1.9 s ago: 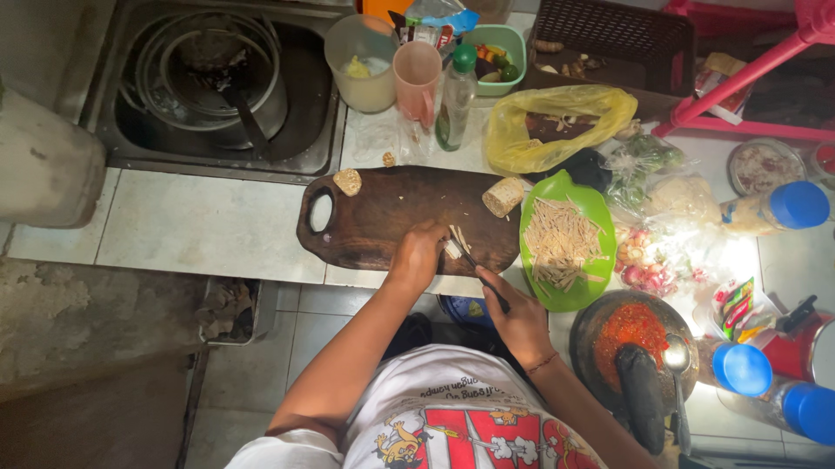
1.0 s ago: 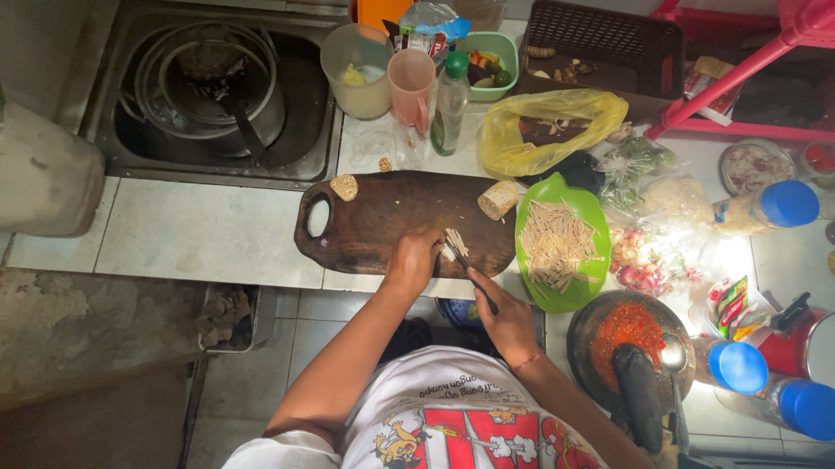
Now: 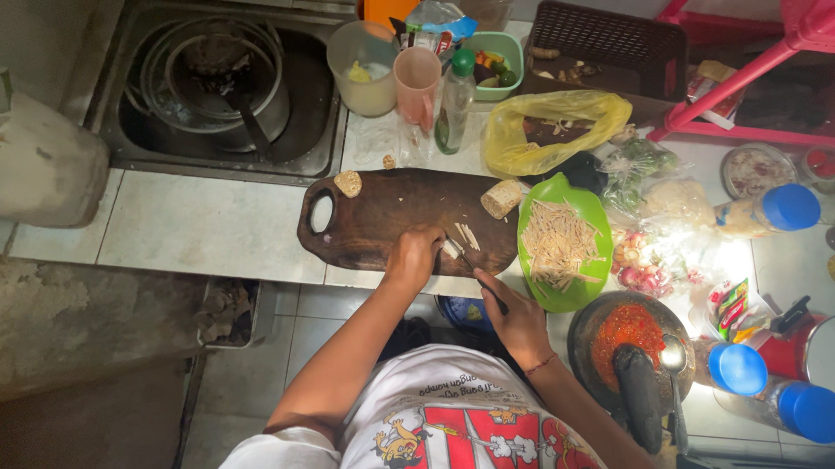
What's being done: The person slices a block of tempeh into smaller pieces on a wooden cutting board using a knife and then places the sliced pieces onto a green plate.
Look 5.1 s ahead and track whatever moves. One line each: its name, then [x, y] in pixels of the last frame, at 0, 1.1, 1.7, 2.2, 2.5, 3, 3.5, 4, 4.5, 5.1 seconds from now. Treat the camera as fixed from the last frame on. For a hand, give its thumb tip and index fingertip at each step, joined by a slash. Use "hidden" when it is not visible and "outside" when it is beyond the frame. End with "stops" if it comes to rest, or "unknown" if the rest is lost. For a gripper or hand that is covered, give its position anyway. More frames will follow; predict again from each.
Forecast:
left hand: [439, 242]/[441, 237] [440, 242]/[440, 240] [439, 241]/[439, 236] [438, 241]/[439, 238] [436, 241]/[436, 238] [437, 241]/[437, 238] [437, 241]/[436, 238] [435, 240]/[435, 238] [436, 242]/[435, 238] [464, 253]/[460, 224]

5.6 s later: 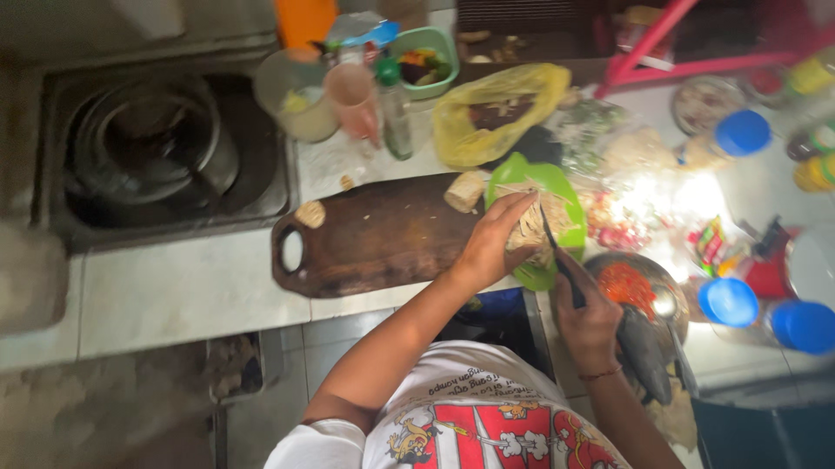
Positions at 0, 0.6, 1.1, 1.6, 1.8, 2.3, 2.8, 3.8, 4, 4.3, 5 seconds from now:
black-handled kitchen knife: [555, 250] [599, 236] [582, 273] [585, 265] [538, 256] [471, 257] [458, 260] [448, 263] [438, 256] [440, 258] [449, 263]
cylindrical tempeh block: [466, 190] [466, 190] [477, 204] [455, 210] [449, 220] [434, 242] [432, 247] [426, 255] stops
left hand: [525, 244]/[523, 199] [499, 233]/[504, 203] [489, 205]/[509, 201] [462, 218]/[474, 198] [450, 235]/[457, 201] [433, 257]/[429, 224] [419, 251]/[427, 232] [413, 261]/[419, 240] stops
right hand: [556, 277]/[563, 252] [594, 273]/[606, 251] [587, 299]/[590, 274] [586, 296]/[596, 271] [543, 291]/[551, 265] [484, 289]/[481, 257] [474, 295]/[465, 264] [465, 298]/[454, 270] [459, 290]/[448, 263] [458, 291]/[449, 263] [469, 297]/[458, 270]

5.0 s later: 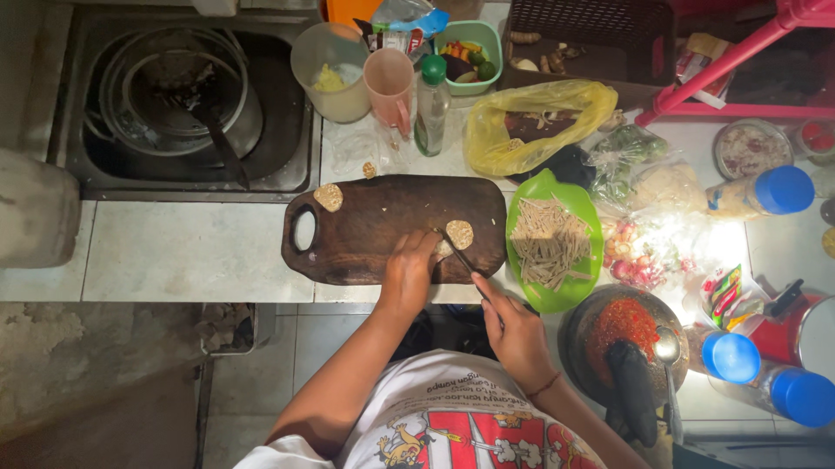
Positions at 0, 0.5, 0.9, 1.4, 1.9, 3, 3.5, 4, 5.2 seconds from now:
black-handled kitchen knife: [468, 267] [468, 266] [460, 257] [461, 263] [459, 264] [463, 269] [450, 257] [462, 268] [454, 264]
right hand: [484, 304]/[477, 275] [480, 303]/[473, 274] [473, 285]/[468, 261] [474, 299]/[467, 269] [473, 298]/[466, 270] [480, 306]/[472, 279] [465, 289]/[458, 265] [479, 305]/[471, 278] [474, 299]/[463, 273]

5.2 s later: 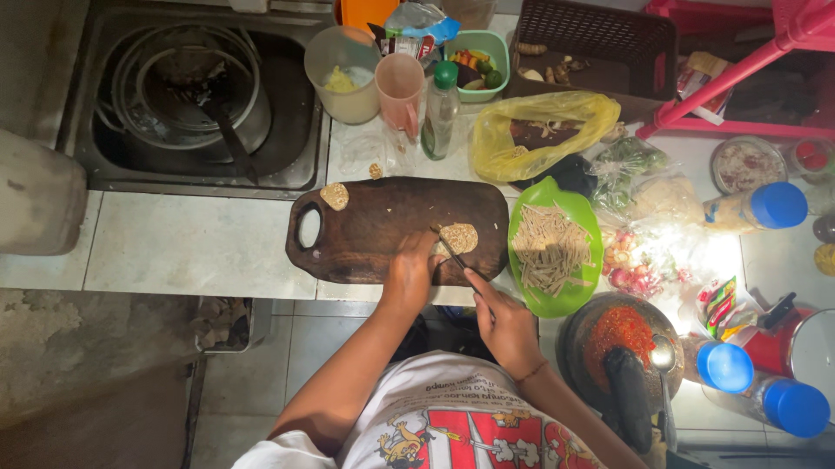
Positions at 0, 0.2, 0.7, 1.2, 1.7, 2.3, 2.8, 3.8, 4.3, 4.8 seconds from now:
black-handled kitchen knife: [461, 263] [456, 261] [456, 261] [467, 254] [587, 194] [642, 89] [668, 115] [522, 245] [508, 262] [485, 271]
cylindrical tempeh block: [438, 249] [438, 251] [429, 249] [354, 208] [410, 191] [579, 116] [559, 108] stops
rounded tempeh end piece: [334, 195] [334, 195] [334, 195] [345, 188] [394, 170] hidden hidden hidden hidden hidden
thin round tempeh slices: [459, 237] [459, 237] [459, 237] [459, 237] [459, 237] [459, 237] [459, 237] [457, 233] [457, 233] [440, 236]
yellow plastic bag: [543, 134] [543, 134] [543, 134] [543, 134] [543, 134] [557, 112] [590, 119] [565, 119] stops
left hand: [441, 259]/[438, 237] [440, 260]/[438, 240] [431, 260]/[422, 231] [366, 220]/[342, 167] [423, 198]/[405, 178] [583, 121]/[576, 103] [554, 128]/[556, 97] [455, 258]/[453, 203] [447, 249]/[461, 221] [404, 250]/[417, 237]
right hand: [478, 299]/[469, 272] [469, 294]/[463, 268] [466, 284]/[460, 261] [477, 281]/[473, 255] [572, 217]/[575, 217] [618, 118]/[616, 108] [641, 143]/[643, 133] [521, 276]/[530, 257] [506, 291]/[519, 271] [489, 302]/[495, 275]

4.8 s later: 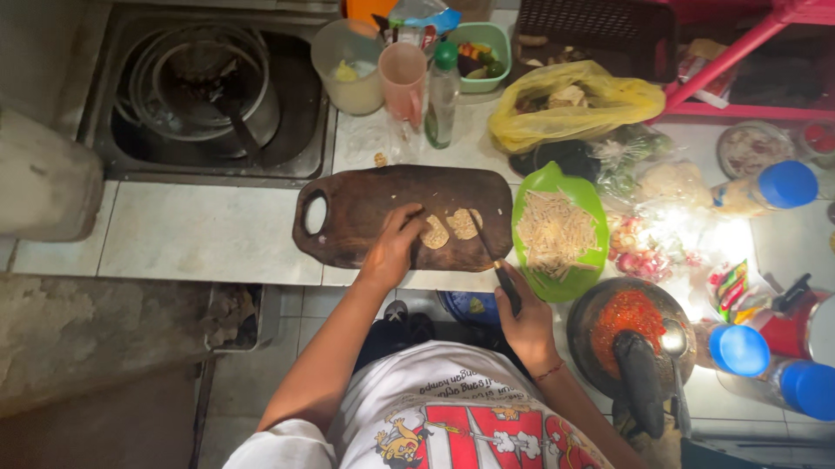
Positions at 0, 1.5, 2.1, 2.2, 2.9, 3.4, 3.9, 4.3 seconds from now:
black-handled kitchen knife: [494, 261] [470, 255] [506, 242] [507, 243] [528, 257] [528, 258] [522, 239] [529, 238]
thin round tempeh slices: [449, 228] [453, 229] [455, 228] [455, 229] [525, 224] [524, 224] [479, 218] [466, 219]
left hand: [413, 240]/[425, 227] [429, 239]/[437, 207] [432, 240]/[448, 223] [433, 239]/[447, 226] [509, 221]/[519, 210] [508, 223]/[523, 209] [474, 217]/[482, 197] [461, 226]/[468, 197]
right hand: [499, 292]/[505, 264] [479, 283]/[477, 257] [509, 277]/[515, 246] [509, 276]/[516, 247] [527, 270]/[534, 248] [526, 270]/[531, 247] [522, 270]/[528, 243] [530, 270]/[536, 243]

